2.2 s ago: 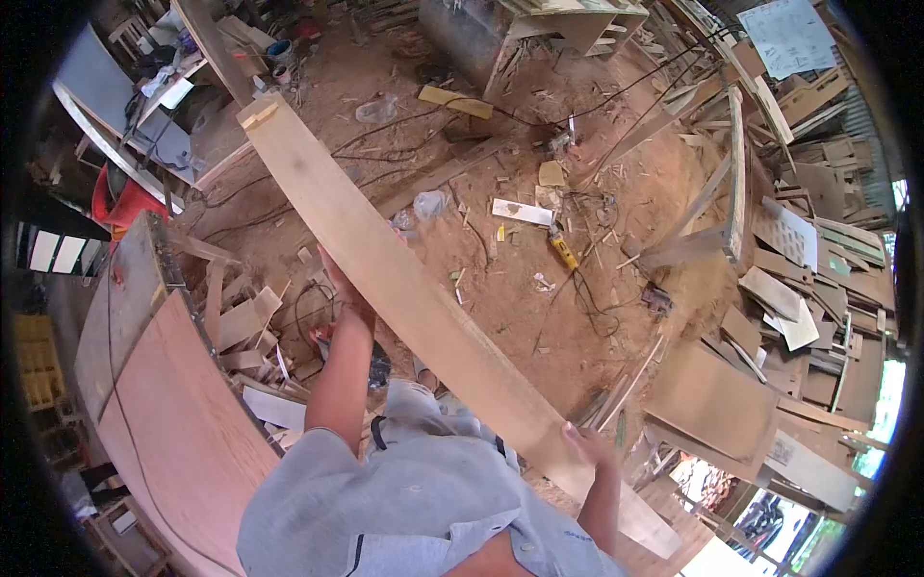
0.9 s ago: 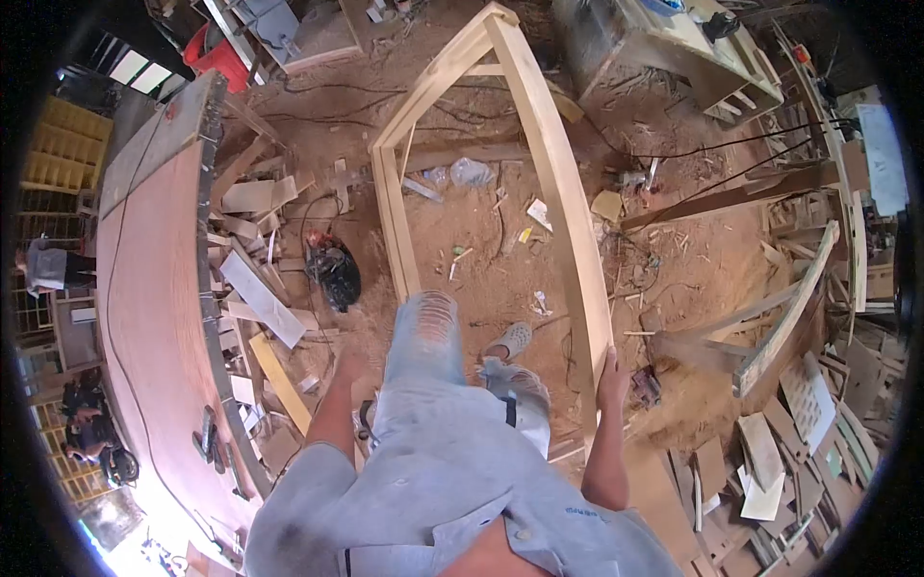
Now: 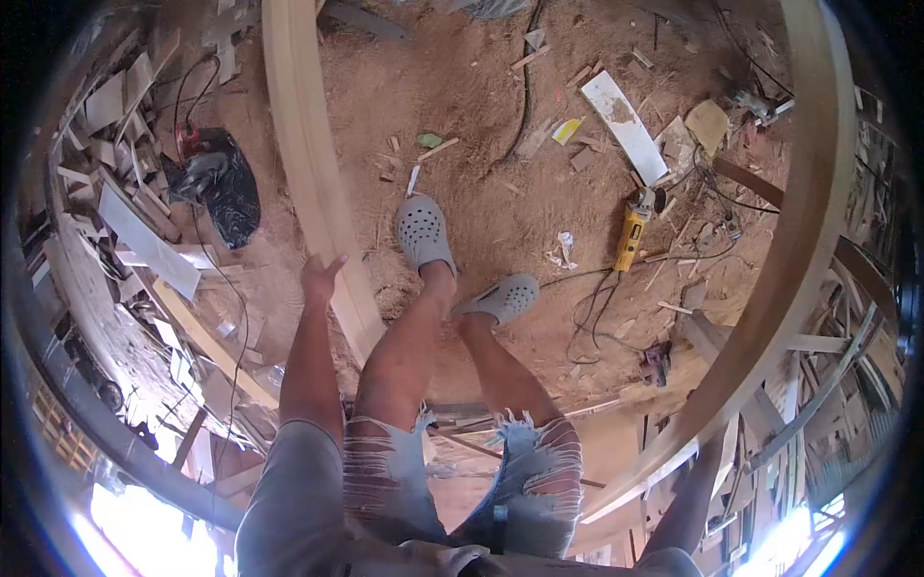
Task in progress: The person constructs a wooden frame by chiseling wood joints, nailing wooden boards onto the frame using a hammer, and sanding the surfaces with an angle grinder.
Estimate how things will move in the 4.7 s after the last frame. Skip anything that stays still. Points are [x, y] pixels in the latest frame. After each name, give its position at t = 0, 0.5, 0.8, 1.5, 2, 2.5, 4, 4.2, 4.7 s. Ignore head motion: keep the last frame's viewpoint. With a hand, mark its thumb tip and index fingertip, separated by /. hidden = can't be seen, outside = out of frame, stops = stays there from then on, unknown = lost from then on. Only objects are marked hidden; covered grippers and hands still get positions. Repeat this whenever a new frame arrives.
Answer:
wooden door frame: [808, 216] [641, 178] [614, 185] [621, 81] outside outside [521, 165] stops
yellow angle grinder: [631, 234] [631, 234] [631, 234] [631, 234] hidden hidden [633, 227] [640, 249] [653, 436]
left hand: [343, 257]/[329, 255] [267, 250]/[251, 249] [271, 244]/[253, 243] [327, 303]/[306, 280] outside outside [562, 416]/[571, 396] [592, 421]/[601, 404] [590, 449]/[607, 424]
right hand: [711, 393]/[696, 389] [626, 310]/[610, 310] [603, 292]/[589, 290] [593, 306]/[601, 305] outside outside [634, 235]/[646, 229] [641, 252]/[654, 245] [697, 489]/[688, 468]

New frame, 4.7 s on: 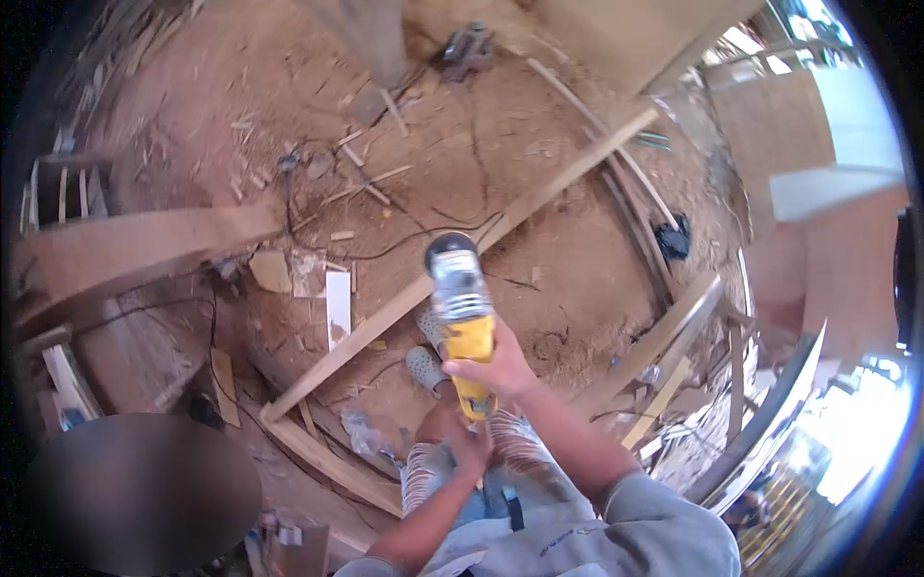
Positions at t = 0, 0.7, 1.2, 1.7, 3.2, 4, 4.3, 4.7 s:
yellow angle grinder: [466, 332] [676, 412] [701, 377] [706, 376] [718, 284] [720, 283] [718, 286] [699, 308]
left hand: [485, 418]/[470, 406] [640, 439]/[659, 407] [695, 383]/[695, 369] [717, 369]/[713, 366] [730, 285]/[717, 284] [728, 282]/[715, 280] [726, 285]/[714, 284] [708, 310]/[700, 304]
right hand: [453, 364]/[457, 321] [696, 403]/[688, 395] [710, 372]/[705, 372] [704, 378]/[699, 375] [723, 281]/[716, 286] [726, 281]/[719, 289] [724, 284]/[716, 290] [703, 304]/[696, 309]

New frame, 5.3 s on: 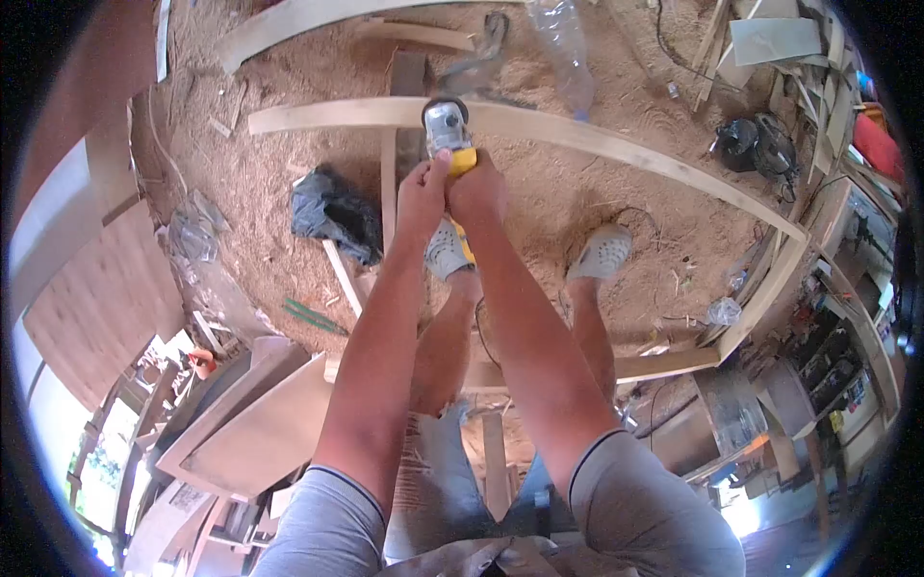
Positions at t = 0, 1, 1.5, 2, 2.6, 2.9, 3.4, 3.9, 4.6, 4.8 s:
yellow angle grinder: [456, 162] [621, 195] [665, 206] [700, 219] [735, 226] [747, 227] [762, 236] [777, 244] [793, 248] [796, 252]
left hand: [445, 153]/[450, 183] [622, 188]/[602, 209] [674, 203]/[650, 213] [705, 213]/[687, 222] [745, 224]/[724, 226] [757, 224]/[739, 227] [771, 233]/[755, 236] [783, 240]/[770, 241] [802, 249]/[789, 247] [803, 250]/[788, 248]
right hand: [446, 171]/[470, 163] [608, 193]/[619, 199] [654, 205]/[661, 211] [697, 219]/[698, 224] [731, 227]/[730, 230] [747, 228]/[743, 232] [762, 236]/[757, 238] [779, 246]/[773, 247] [794, 249]/[788, 250] [799, 253]/[792, 254]

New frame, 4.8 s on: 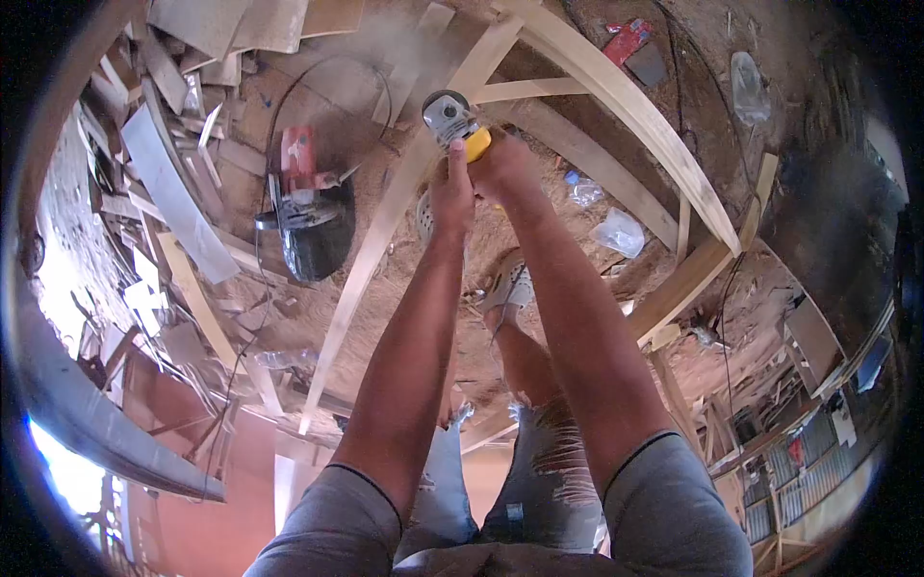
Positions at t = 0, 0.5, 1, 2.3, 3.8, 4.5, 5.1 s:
yellow angle grinder: [472, 141] [523, 75] [552, 42] [569, 49] [559, 55] [656, 145] [694, 194]
left hand: [452, 142]/[470, 148] [509, 65]/[509, 89] [541, 20]/[528, 55] [563, 22]/[541, 52] [551, 38]/[518, 63] [671, 135]/[623, 129] [710, 190]/[670, 184]
right hand: [458, 156]/[484, 145] [501, 85]/[526, 90] [525, 45]/[547, 57] [538, 45]/[558, 63] [537, 50]/[575, 69] [638, 134]/[651, 152] [689, 187]/[693, 201]

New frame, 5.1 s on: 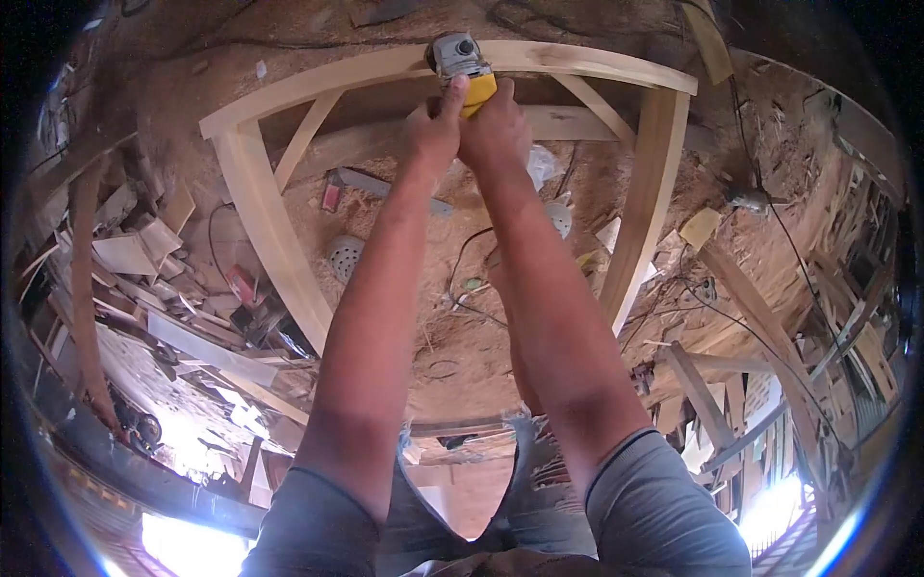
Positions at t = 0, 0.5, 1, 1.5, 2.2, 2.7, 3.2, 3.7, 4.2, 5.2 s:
yellow angle grinder: [475, 91] [572, 93] [628, 105] [595, 99] [686, 109] [709, 123] [677, 106] [689, 155] [683, 184] [647, 283]
left hand: [462, 76]/[448, 105] [572, 80]/[539, 103] [642, 94]/[600, 111] [596, 88]/[565, 107] [701, 100]/[657, 106] [721, 117]/[678, 117] [688, 94]/[652, 108] [702, 147]/[662, 150] [694, 175]/[653, 169] [661, 284]/[632, 271]
right hand: [446, 96]/[497, 94] [552, 93]/[585, 102] [607, 102]/[632, 114] [585, 102]/[613, 108] [676, 104]/[687, 117] [700, 118]/[707, 131] [674, 105]/[682, 119] [690, 150]/[688, 162] [681, 171]/[676, 186] [648, 273]/[640, 285]

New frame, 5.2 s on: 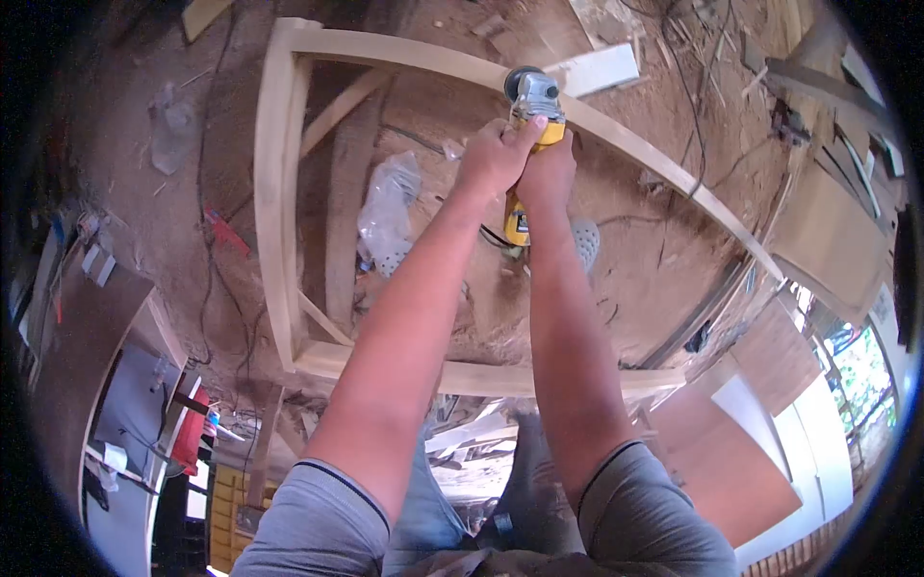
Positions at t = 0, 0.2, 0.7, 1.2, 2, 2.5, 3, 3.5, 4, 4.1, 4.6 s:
yellow angle grinder: [541, 133] [587, 160] [645, 190] [680, 210] [706, 256] [672, 205] [693, 221] [713, 234] [728, 247] [732, 251] [744, 261]
left hand: [540, 122]/[514, 148] [588, 149]/[557, 168] [653, 186]/[619, 195] [693, 209]/[657, 206] [446, 338]/[436, 332] [672, 226]/[651, 223] [701, 221]/[672, 216] [720, 236]/[695, 231] [738, 250]/[713, 236] [740, 252]/[717, 238] [755, 264]/[732, 250]
right hand: [520, 132]/[549, 137] [566, 156]/[591, 159] [631, 192]/[646, 194] [669, 210]/[679, 213] [716, 237]/[711, 236] [664, 214]/[677, 215] [688, 223]/[693, 226] [709, 237]/[713, 241] [726, 247]/[726, 252] [731, 251]/[730, 255] [739, 256]/[737, 259]

